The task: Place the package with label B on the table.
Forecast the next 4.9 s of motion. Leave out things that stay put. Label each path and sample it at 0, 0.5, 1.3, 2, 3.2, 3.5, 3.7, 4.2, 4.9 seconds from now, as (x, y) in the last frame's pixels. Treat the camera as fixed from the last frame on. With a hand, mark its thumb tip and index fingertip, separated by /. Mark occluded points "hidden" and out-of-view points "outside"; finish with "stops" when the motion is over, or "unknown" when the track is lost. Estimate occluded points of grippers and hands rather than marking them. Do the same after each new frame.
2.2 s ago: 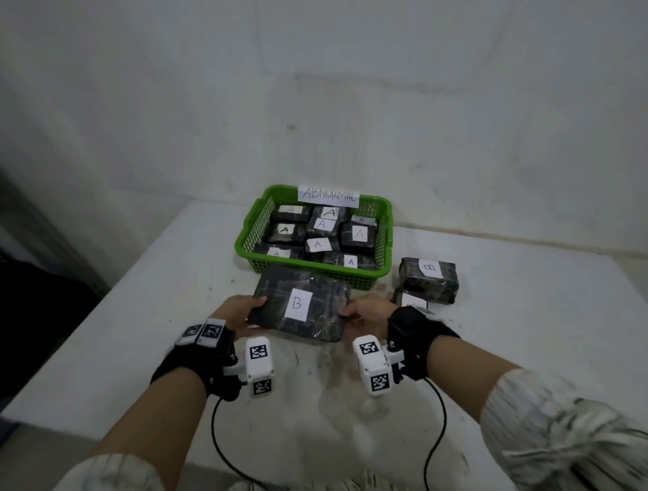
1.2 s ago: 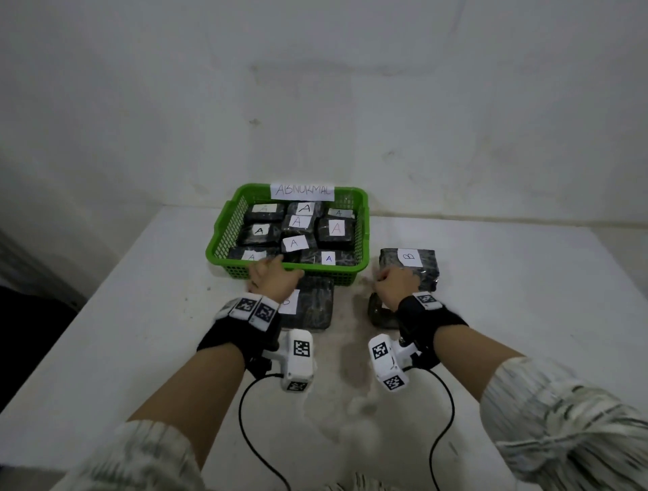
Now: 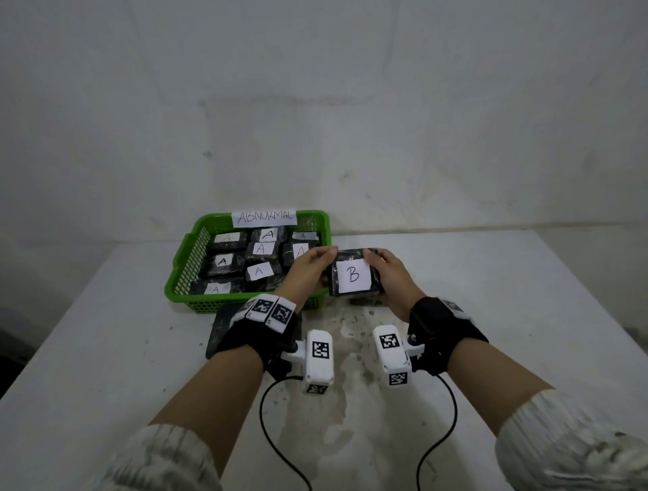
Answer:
small black package labeled B: (354, 273) (346, 265) (346, 271) (343, 273) (341, 261) (337, 261) (337, 262) (343, 268) (344, 272)
left hand: (337, 253)/(341, 250) (337, 263)/(327, 241) (336, 266)/(339, 239) (333, 255)/(337, 237) (332, 259)/(325, 239) stops
right hand: (363, 250)/(359, 252) (348, 261)/(355, 245) (349, 256)/(347, 249) (346, 255)/(348, 253) (350, 261)/(353, 247) (342, 268)/(349, 246) (341, 269)/(351, 247) (341, 253)/(342, 251) (355, 247)/(358, 254)

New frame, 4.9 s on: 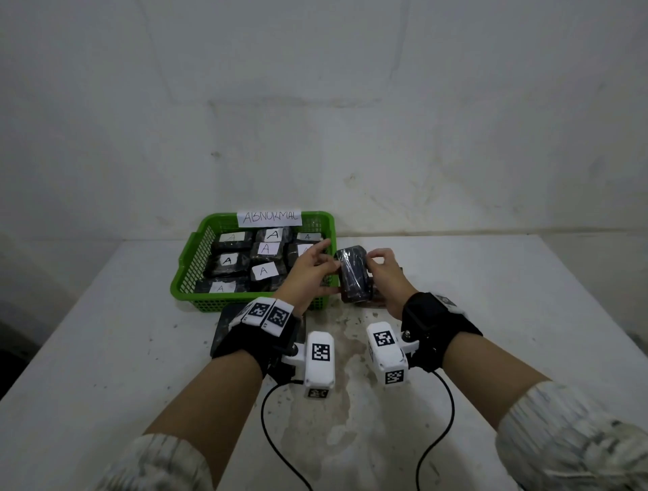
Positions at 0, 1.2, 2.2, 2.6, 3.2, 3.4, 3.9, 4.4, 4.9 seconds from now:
small black package labeled B: (353, 273) (336, 266) (350, 274) (350, 270) (352, 274) (350, 278) (336, 274) (344, 273) (351, 266)
left hand: (338, 260)/(331, 241) (336, 261)/(332, 237) (328, 275)/(338, 283) (329, 273)/(338, 285) (333, 269)/(342, 285) (336, 273)/(345, 275) (350, 270)/(340, 253) (344, 279)/(350, 255) (335, 258)/(350, 263)
right hand: (362, 249)/(364, 255) (339, 271)/(338, 252) (356, 251)/(351, 244) (344, 266)/(346, 256) (347, 260)/(352, 251) (347, 265)/(350, 251) (351, 258)/(349, 239) (348, 263)/(347, 252) (356, 247)/(356, 236)

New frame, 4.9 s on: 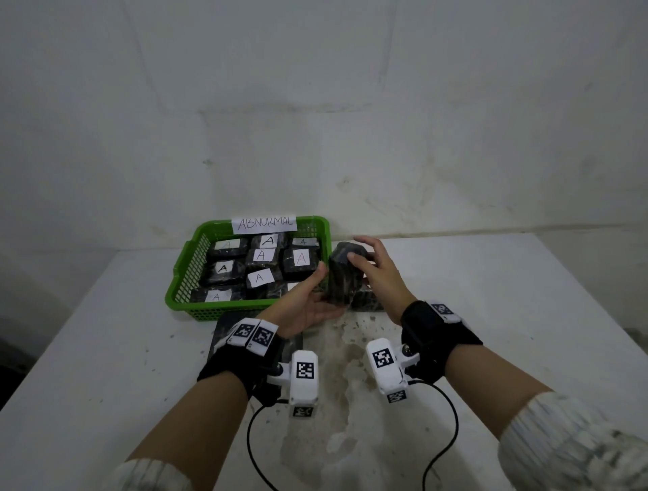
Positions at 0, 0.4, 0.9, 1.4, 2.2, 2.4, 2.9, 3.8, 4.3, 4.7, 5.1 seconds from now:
small black package labeled B: (345, 271) (347, 271) (344, 274) (333, 278) (335, 301) (330, 310) (329, 330) (309, 330) stops
thick oblong black package labeled B: (374, 293) (374, 293) (374, 293) (374, 293) (374, 293) (374, 293) (374, 293) (374, 293) (364, 288) (381, 266) (354, 287)
left hand: (329, 264)/(344, 268) (333, 277)/(335, 273) (335, 270)/(329, 275) (329, 264)/(327, 255) (322, 300)/(311, 301) (306, 294)/(301, 305) (309, 303)/(303, 297) (313, 304)/(304, 298) (314, 303)/(303, 298) (321, 276)/(318, 275) (345, 259)/(333, 258)
right hand: (350, 252)/(350, 241) (355, 251)/(341, 269) (340, 263)/(333, 263) (332, 282)/(328, 277) (333, 302)/(342, 295) (331, 318)/(344, 307) (336, 337)/(339, 340) (355, 293)/(362, 297) (359, 284)/(394, 290) (379, 273)/(381, 269) (364, 279)/(368, 275)

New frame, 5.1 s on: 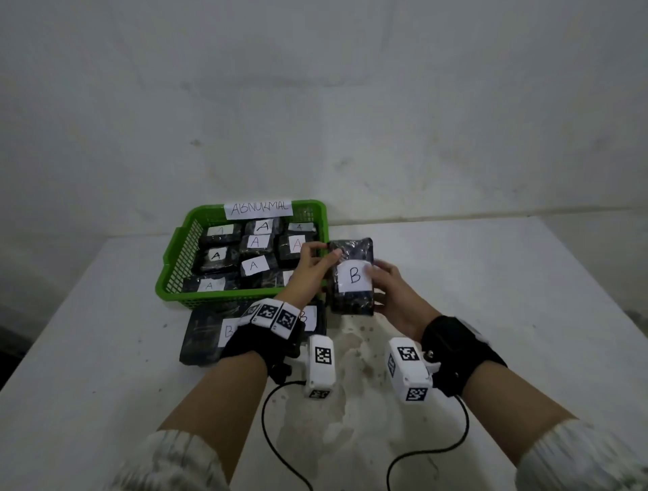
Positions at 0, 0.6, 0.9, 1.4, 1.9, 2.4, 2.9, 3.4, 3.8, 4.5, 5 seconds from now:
thick oblong black package labeled B: (351, 276) (355, 286) (353, 282) (356, 275) (350, 265) (348, 262) (341, 263) (332, 264) (349, 274) (340, 268) (333, 263)
left hand: (342, 248)/(330, 247) (347, 253)/(336, 252) (345, 255)/(337, 254) (348, 263)/(339, 251) (341, 267)/(331, 242) (337, 276)/(327, 243) (333, 279)/(319, 241) (326, 247)/(330, 247) (337, 249)/(340, 250) (334, 271)/(333, 249) (328, 276)/(330, 250)
right hand: (362, 268)/(366, 264) (357, 255)/(356, 255) (355, 259)/(353, 258) (353, 265)/(350, 252) (343, 265)/(342, 248) (342, 283)/(340, 248) (337, 292)/(342, 244) (357, 246)/(366, 236) (353, 248)/(347, 235) (337, 276)/(337, 245) (339, 260)/(350, 236)

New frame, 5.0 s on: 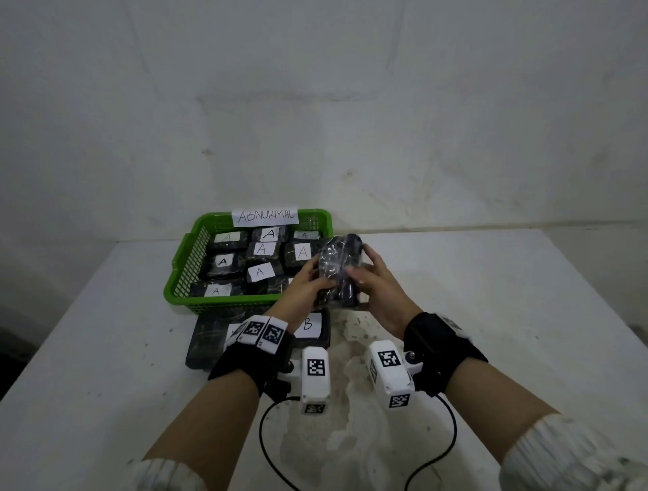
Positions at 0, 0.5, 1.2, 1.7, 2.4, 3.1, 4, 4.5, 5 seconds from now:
thick oblong black package labeled B: (339, 270) (345, 279) (346, 282) (339, 275) (342, 259) (340, 285) (344, 265) (333, 267) (342, 273)
left hand: (334, 283)/(336, 258) (325, 265)/(333, 248) (340, 264)/(341, 252) (330, 274)/(329, 255) (325, 254)/(336, 253) (336, 259)/(343, 256) (337, 274)/(336, 252) (316, 251)/(330, 246) (337, 274)/(337, 258)
right hand: (346, 267)/(356, 244) (344, 258)/(354, 249) (347, 263)/(342, 258) (341, 288)/(338, 264) (361, 257)/(359, 251) (349, 255)/(351, 244) (344, 287)/(345, 251) (334, 270)/(346, 240) (351, 270)/(347, 252)

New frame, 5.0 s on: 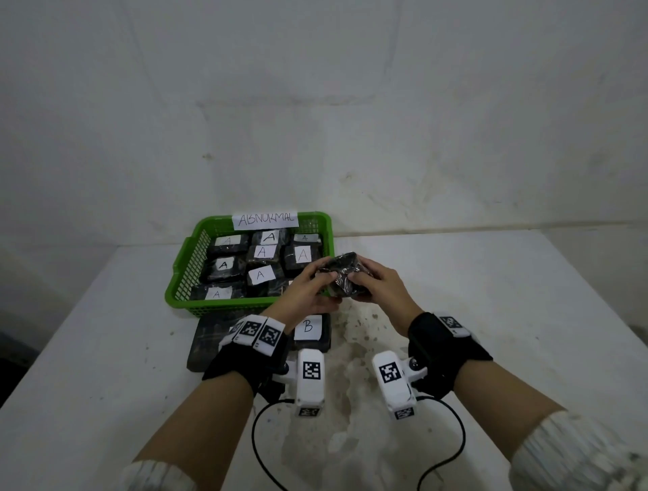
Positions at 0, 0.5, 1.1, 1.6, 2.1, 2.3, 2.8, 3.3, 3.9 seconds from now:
thick oblong black package labeled B: (342, 275) (336, 265) (341, 267) (344, 273) (343, 274) (350, 301) (328, 331) (305, 386) (302, 380)
left hand: (337, 276)/(337, 260) (328, 245)/(327, 253) (333, 261)/(331, 248) (332, 258)/(343, 257) (319, 268)/(328, 272) (329, 301)/(327, 298) (321, 318)/(310, 295) (298, 375)/(286, 351) (289, 378)/(293, 354)
right hand: (350, 272)/(346, 254) (345, 259)/(348, 248) (355, 251)/(352, 238) (338, 273)/(343, 246) (356, 262)/(368, 276) (362, 270)/(348, 281) (334, 314)/(338, 312) (318, 380)/(314, 381) (317, 378)/(311, 379)

